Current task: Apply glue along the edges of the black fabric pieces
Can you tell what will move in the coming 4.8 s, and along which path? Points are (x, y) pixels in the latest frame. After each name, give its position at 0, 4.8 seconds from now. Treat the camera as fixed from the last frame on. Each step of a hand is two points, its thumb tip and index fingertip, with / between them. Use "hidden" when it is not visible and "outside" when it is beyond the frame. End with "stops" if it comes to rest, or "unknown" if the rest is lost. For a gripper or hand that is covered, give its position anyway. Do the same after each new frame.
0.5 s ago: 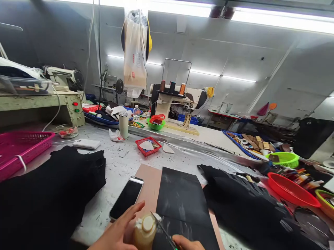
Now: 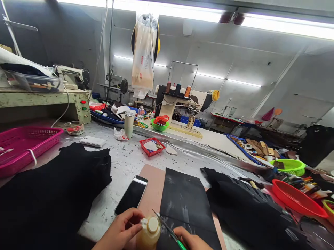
yellow glue squeeze bottle: (149, 235) (179, 213)
black fabric piece: (52, 194) (111, 161)
left hand: (145, 222)/(145, 221) (158, 160)/(159, 158)
right hand: outside/(171, 242) (175, 225)/(172, 225)

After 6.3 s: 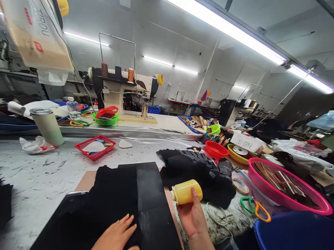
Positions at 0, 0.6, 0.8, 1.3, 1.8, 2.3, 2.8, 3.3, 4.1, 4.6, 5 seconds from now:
yellow glue squeeze bottle: (187, 192) (181, 190) (178, 191) (152, 225) (156, 244) (160, 234) (172, 196) (150, 173) (132, 167) stops
black fabric piece: hidden (113, 213) (116, 219) (108, 240) (109, 237) (119, 238) (120, 236) (116, 221) (118, 220) (121, 225) (121, 225)
right hand: (193, 185)/(187, 186) (185, 183)/(181, 183) (183, 182)/(178, 184) (163, 211)/(149, 214) (167, 223)/(154, 224) (167, 219)/(158, 218) (177, 188)/(170, 188) (151, 167)/(151, 170) (130, 164)/(137, 164) (129, 161)/(134, 164) (128, 163)/(134, 164)

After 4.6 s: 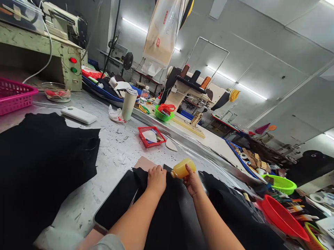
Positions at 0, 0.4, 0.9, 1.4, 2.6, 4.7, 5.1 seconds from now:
yellow glue squeeze bottle: (183, 169) (183, 169) (179, 167) (183, 175) outside outside outside
black fabric piece: (159, 222) (159, 222) (161, 221) (159, 230) (153, 238) hidden (198, 173)
right hand: (186, 163)/(185, 168) (184, 165)/(185, 167) (173, 169)/(182, 162) (177, 177)/(186, 169) outside/(210, 234) (212, 179)/(186, 180) unknown

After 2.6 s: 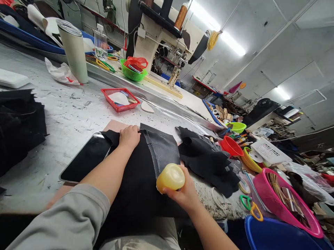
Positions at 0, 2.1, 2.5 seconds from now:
yellow glue squeeze bottle: (170, 178) (227, 192) (227, 192)
black fabric piece: (130, 184) hidden (159, 124)
right hand: (164, 188)/(173, 168) (174, 128)/(153, 135) unknown

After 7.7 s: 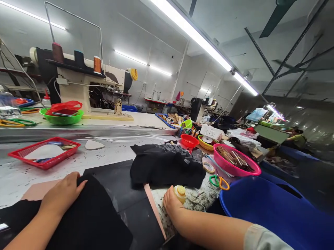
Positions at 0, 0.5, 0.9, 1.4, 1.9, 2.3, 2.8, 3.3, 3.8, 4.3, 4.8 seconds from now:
yellow glue squeeze bottle: (178, 196) (178, 194) (179, 194) (156, 194) (120, 173) (95, 174) (88, 172) (100, 180) (116, 195) (135, 221) (140, 227)
black fabric piece: (78, 222) (79, 230) (82, 225) (82, 248) (80, 247) (84, 237) (85, 242) outside outside outside outside
left hand: (83, 180)/(78, 178) (83, 180)/(79, 180) (83, 181)/(78, 179) (84, 184)/(80, 183) (69, 193)/(75, 190) (73, 194)/(77, 191) (75, 194)/(78, 190) (79, 191)/(80, 189) (81, 188)/(82, 187) stops
right hand: (162, 206)/(159, 204) (164, 208)/(159, 199) (163, 208)/(160, 199) (150, 203)/(148, 179) (124, 165)/(118, 174) (85, 175)/(96, 170) (78, 180)/(90, 166) (91, 188)/(100, 173) (104, 209)/(113, 189) (121, 244)/(126, 214) (127, 249)/(131, 215)

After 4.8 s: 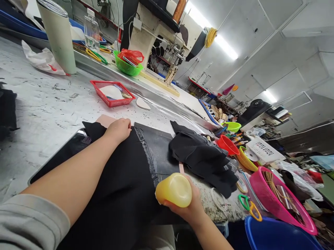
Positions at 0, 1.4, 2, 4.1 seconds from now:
yellow glue squeeze bottle: (174, 190) (149, 116) (158, 155) hidden
black fabric piece: (120, 187) (122, 175) (124, 181) hidden
right hand: (164, 201)/(173, 177) (144, 119)/(152, 114) (151, 162)/(158, 148) (148, 124)/(129, 120)

